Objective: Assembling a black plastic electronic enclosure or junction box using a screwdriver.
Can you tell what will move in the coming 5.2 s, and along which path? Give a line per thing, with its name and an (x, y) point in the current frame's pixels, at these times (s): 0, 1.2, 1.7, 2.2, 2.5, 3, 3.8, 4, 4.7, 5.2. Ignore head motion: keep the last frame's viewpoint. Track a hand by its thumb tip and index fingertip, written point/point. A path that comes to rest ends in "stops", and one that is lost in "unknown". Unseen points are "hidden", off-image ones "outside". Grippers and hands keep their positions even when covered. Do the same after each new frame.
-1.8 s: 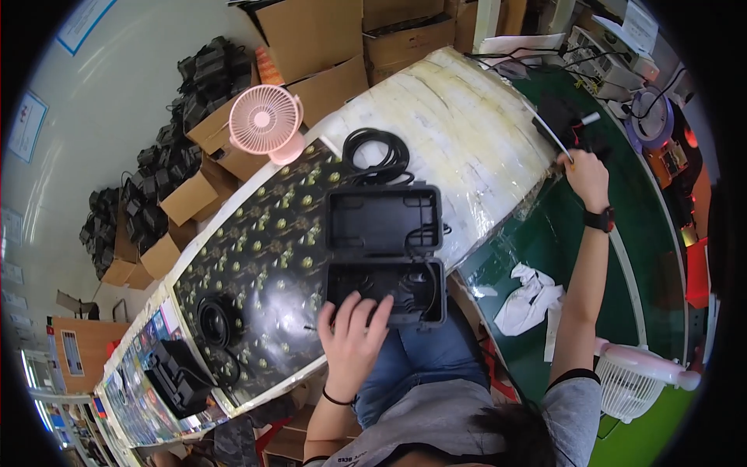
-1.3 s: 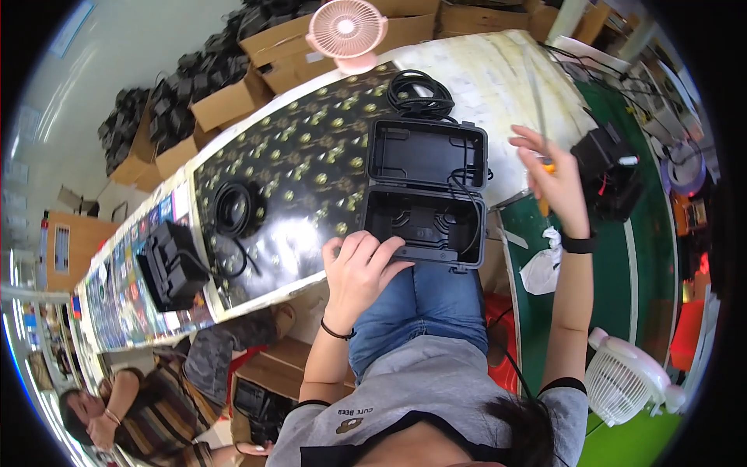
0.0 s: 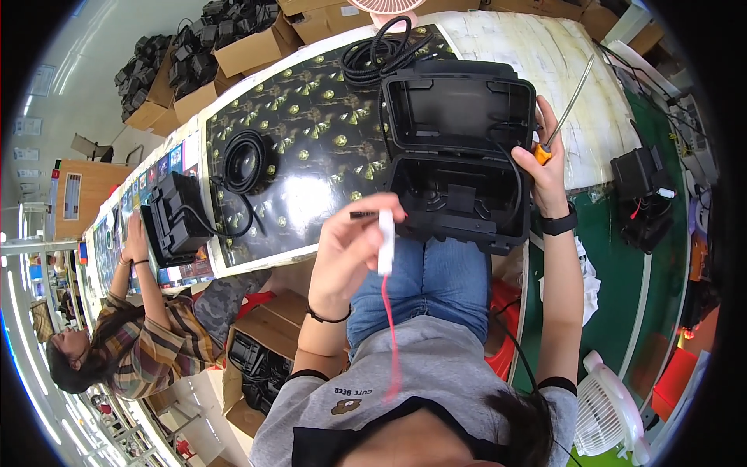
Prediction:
orange-handled screwdriver: (547, 145) (527, 153) (528, 155) (526, 152) (527, 153) (529, 151) stops
white connector with red wire: (386, 245) (407, 200) (413, 201) (408, 206) stops
left hand: (386, 239)/(387, 201) (401, 241)/(393, 218) (409, 230)/(396, 199) (388, 143)/(381, 122) (387, 145)/(381, 124) (390, 145)/(383, 123) (400, 127)/(391, 117) (400, 133)/(394, 118) (397, 142)/(393, 116) (396, 146)/(391, 114)
right hand: (510, 147)/(532, 96) (491, 162)/(515, 108) (491, 161)/(515, 108) (495, 157)/(518, 108) (495, 159)/(519, 109) (496, 159)/(520, 110) (507, 147)/(529, 106) stops

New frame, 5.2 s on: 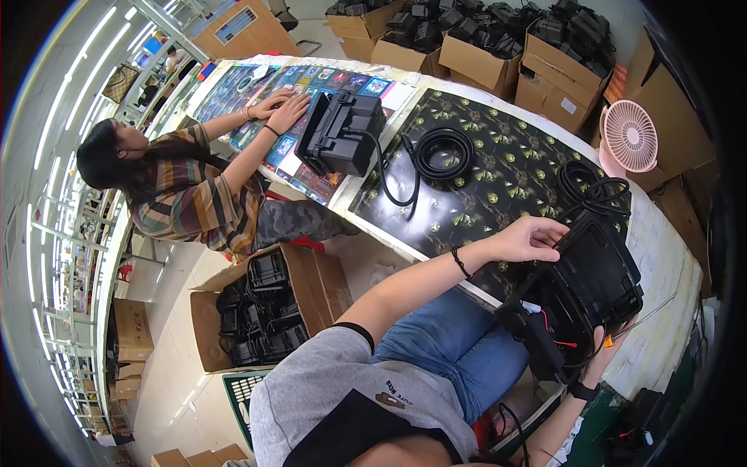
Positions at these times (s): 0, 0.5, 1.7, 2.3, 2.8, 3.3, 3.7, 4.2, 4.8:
left hand: (555, 258)/(567, 233) (334, 127)/(319, 110) (398, 148)/(396, 133) (412, 150)/(408, 144) (485, 215)/(486, 187) (495, 229)/(504, 216) (536, 311)/(554, 306) (531, 313)/(547, 311) (511, 285)/(527, 275)

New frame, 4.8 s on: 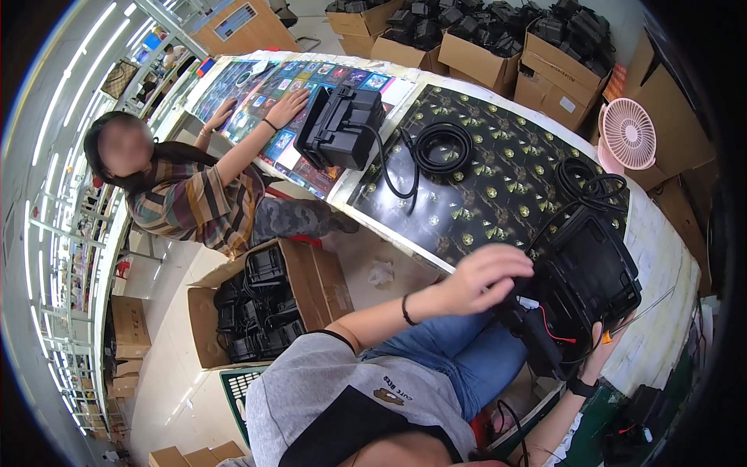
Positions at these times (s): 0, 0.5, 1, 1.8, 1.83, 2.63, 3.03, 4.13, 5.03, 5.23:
left hand: (510, 279)/(526, 269) (492, 128)/(499, 116) (556, 228)/(565, 203) (558, 250)/(567, 220) (558, 250)/(568, 221) (553, 254)/(569, 224) (553, 256)/(568, 225) (546, 251)/(558, 217) (554, 260)/(566, 213) (552, 263)/(566, 211)

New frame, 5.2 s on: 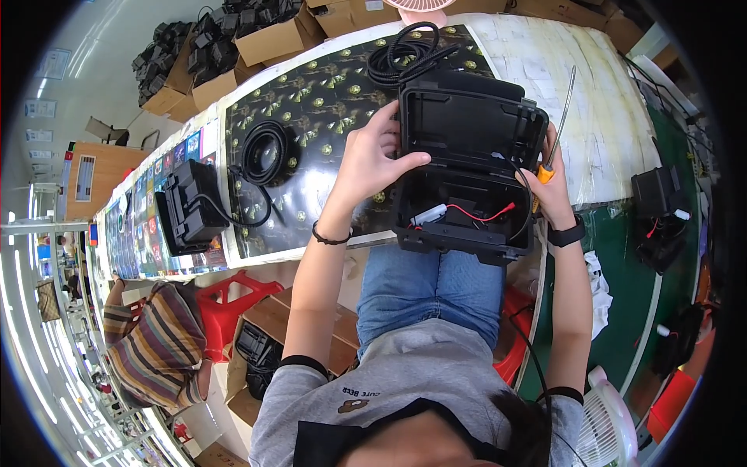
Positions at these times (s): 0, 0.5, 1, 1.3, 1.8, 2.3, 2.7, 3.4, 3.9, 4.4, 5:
black plastic hinged enclosure: (469, 167) (465, 167) (463, 166) (464, 167) (462, 162) (457, 185) (457, 210) (468, 201) (464, 190) (456, 188) (456, 178)
orange-handled screwdriver: (549, 163) (547, 163) (547, 164) (546, 166) (546, 167) (550, 174) (545, 170) (560, 168) (559, 167) (570, 187) (570, 182)
left hand: (426, 159)/(400, 102) (426, 158)/(382, 83) (435, 161)/(389, 76) (440, 162)/(388, 70) (495, 276)/(522, 211) (482, 289)/(507, 278) (476, 306)/(495, 296) (477, 286)/(499, 264) (468, 282)/(492, 256) (465, 284)/(490, 257) (469, 269)/(481, 253)
right hand: (517, 168)/(542, 119) (515, 170)/(539, 118) (513, 171)/(538, 118) (511, 173)/(535, 120) (509, 175)/(534, 121) (514, 191)/(533, 129) (528, 206)/(532, 134) (536, 194)/(542, 140) (528, 189)/(538, 129) (524, 209)/(531, 149) (526, 197)/(534, 145)

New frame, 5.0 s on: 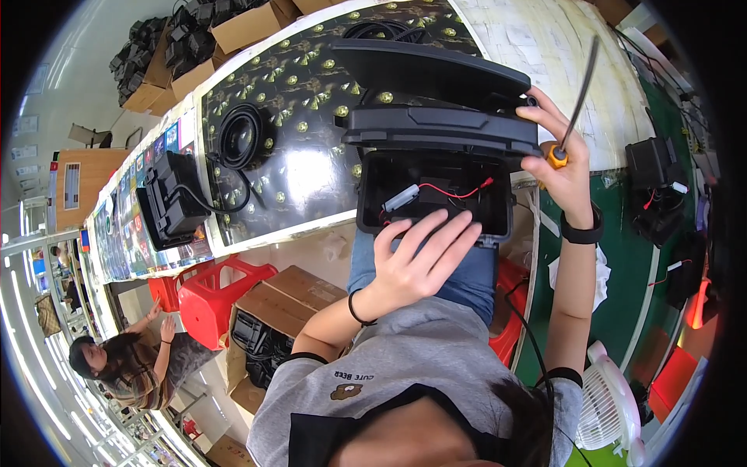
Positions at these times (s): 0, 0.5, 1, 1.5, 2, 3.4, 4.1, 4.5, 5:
black plastic hinged enclosure: (438, 146) (431, 155) (433, 160) (422, 162) (432, 147) (428, 115) (434, 102) (439, 102) (432, 101)
orange-handled screwdriver: (561, 147) (567, 161) (560, 151) (541, 164) (545, 149) (535, 117) (519, 101) (515, 103) (510, 132)
left hand: (457, 242)/(469, 225) (405, 243)/(400, 263) (409, 225)/(359, 212) (394, 210)/(365, 175) (415, 189)/(384, 164) (413, 150)/(378, 114) (442, 99)/(452, 63) (448, 122)/(453, 61) (440, 106)/(445, 54)
right hand: (514, 164)/(520, 109) (518, 184)/(520, 133) (521, 168)/(517, 139) (502, 190)/(506, 164) (505, 137)/(520, 134) (489, 108)/(500, 111) (479, 93)/(490, 77) (476, 93)/(483, 74) (472, 143)/(489, 80)

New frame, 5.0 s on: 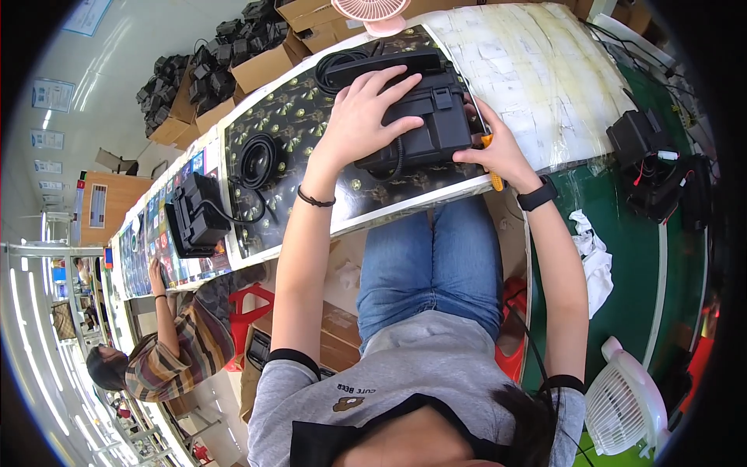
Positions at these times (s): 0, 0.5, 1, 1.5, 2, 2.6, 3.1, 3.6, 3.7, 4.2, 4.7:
black plastic hinged enclosure: (411, 117) (396, 104) (408, 99) (379, 106) (380, 104) (379, 105) (374, 103) (374, 104) (376, 104) stops
orange-handled screwdriver: (486, 135) (487, 121) (487, 112) (472, 114) (466, 152) (471, 175) (451, 169) (453, 173) (452, 175) (466, 183) (573, 125)
left hand: (416, 119)/(414, 75) (385, 104)/(393, 60) (415, 99)/(394, 63) (369, 106)/(360, 80) (365, 105)/(355, 81) (367, 110)/(355, 85) (364, 109)/(349, 86) (364, 110)/(350, 86) (363, 110)/(350, 86) (368, 112)/(354, 87) (416, 171)/(378, 111)
right hand: (451, 150)/(462, 93) (443, 129)/(460, 97) (462, 117)/(472, 93) (493, 137)/(477, 106) (489, 176)/(470, 146) (482, 186)/(466, 170) (474, 196)/(459, 163) (470, 198)/(456, 167) (465, 198)/(452, 167) (481, 193)/(459, 180) (566, 120)/(559, 114)

